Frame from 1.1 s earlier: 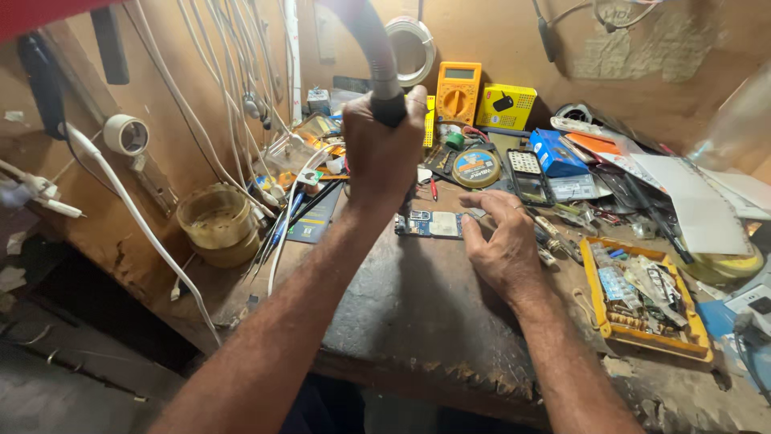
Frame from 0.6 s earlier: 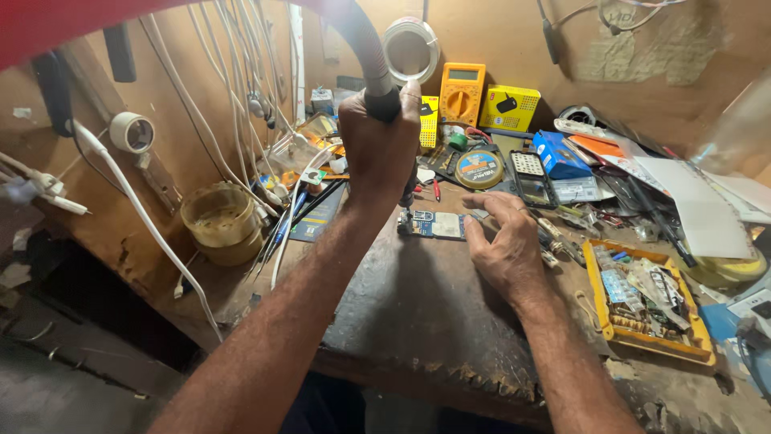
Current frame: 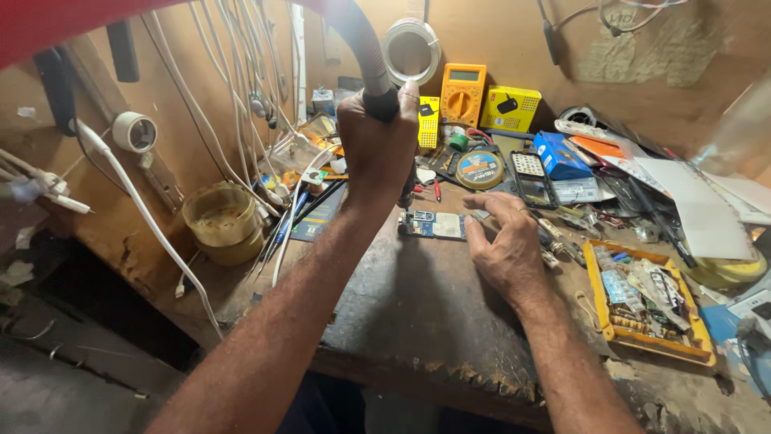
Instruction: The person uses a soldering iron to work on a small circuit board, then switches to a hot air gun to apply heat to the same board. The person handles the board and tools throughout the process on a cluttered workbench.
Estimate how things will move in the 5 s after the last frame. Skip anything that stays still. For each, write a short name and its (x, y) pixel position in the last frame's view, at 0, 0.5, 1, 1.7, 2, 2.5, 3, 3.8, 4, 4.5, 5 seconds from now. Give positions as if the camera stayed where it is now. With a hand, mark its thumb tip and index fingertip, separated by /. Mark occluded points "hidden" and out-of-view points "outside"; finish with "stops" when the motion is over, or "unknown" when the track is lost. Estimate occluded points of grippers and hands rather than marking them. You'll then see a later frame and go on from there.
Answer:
hot air gun with black handle and hose: (382, 108) (380, 114) (380, 112) (414, 112) (417, 114) (424, 114) (421, 115) (411, 116) (407, 115) (412, 113) (414, 111)
left hand: (412, 82)/(415, 111) (411, 87)/(415, 121) (413, 86)/(413, 121) (444, 84)/(443, 116) (454, 90)/(448, 129) (459, 92)/(452, 131) (459, 86)/(455, 120) (444, 92)/(438, 124) stops
right hand: (470, 220)/(470, 201) (470, 220)/(470, 201) (470, 221)/(470, 202) (470, 218)/(470, 200) (475, 214)/(476, 196) (485, 209)/(487, 190) (491, 206)/(492, 187) stops

